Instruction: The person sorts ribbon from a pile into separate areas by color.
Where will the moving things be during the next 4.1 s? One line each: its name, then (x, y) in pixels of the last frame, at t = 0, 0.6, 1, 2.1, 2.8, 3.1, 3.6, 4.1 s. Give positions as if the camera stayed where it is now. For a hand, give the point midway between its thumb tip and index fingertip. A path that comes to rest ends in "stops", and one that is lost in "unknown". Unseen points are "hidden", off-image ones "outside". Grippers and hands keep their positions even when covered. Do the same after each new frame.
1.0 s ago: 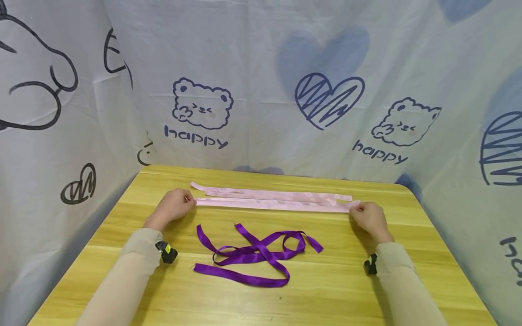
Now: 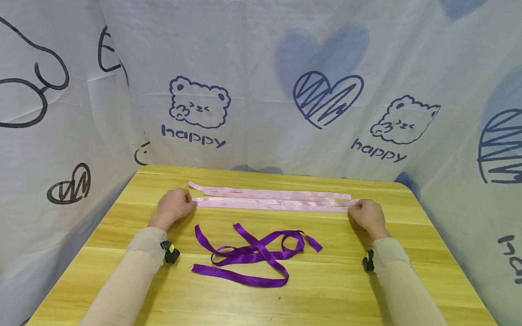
long purple satin ribbon: (267, 240) (267, 240) (267, 240) (267, 240) (264, 260) (266, 259) (264, 254) (264, 245)
purple satin ribbon: (283, 279) (283, 279) (283, 279) (283, 279) (285, 288) (286, 292) (276, 293) (276, 293)
purple satin ribbon: (237, 260) (237, 260) (237, 260) (237, 260) (246, 274) (232, 286) (230, 290) (230, 290)
left hand: (195, 202) (191, 199) (203, 195) (255, 235) (255, 250) (259, 254) (255, 251) (244, 243)
right hand: (346, 209) (351, 205) (336, 197) (273, 234) (272, 253) (270, 253) (270, 250) (281, 242)

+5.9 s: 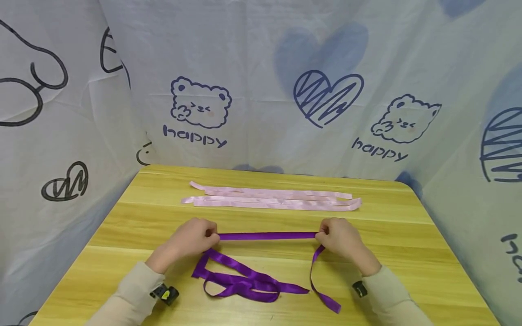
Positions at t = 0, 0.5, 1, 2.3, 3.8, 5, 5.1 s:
left hand: (215, 235) (215, 229) (209, 226) (189, 226) (178, 232) stops
right hand: (317, 233) (310, 228) (315, 228) (343, 232) (357, 240) (363, 239) (364, 238)

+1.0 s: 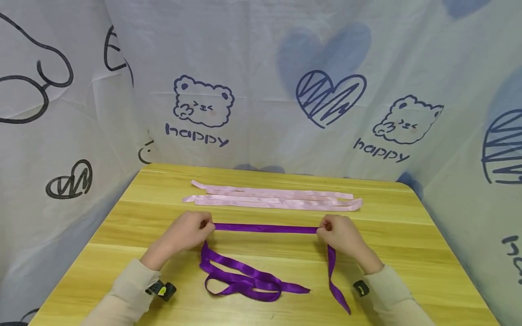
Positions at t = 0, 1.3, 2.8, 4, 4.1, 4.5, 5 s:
left hand: (211, 225) (191, 224) (179, 230) (178, 230) (178, 230) (176, 220) (227, 232)
right hand: (317, 228) (345, 232) (359, 240) (365, 239) (366, 238) (363, 231) (300, 238)

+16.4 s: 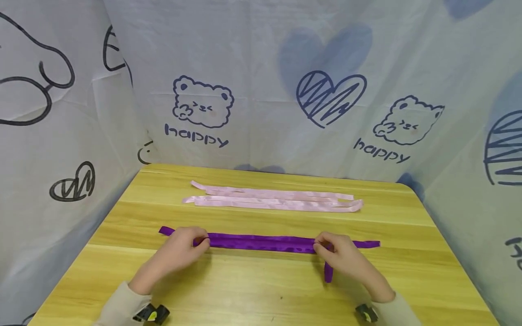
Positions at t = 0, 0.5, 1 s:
purple satin ribbon: (264, 239) (263, 241) (265, 251)
left hand: (210, 240) (192, 238) (195, 245)
right hand: (309, 243) (322, 242) (328, 249)

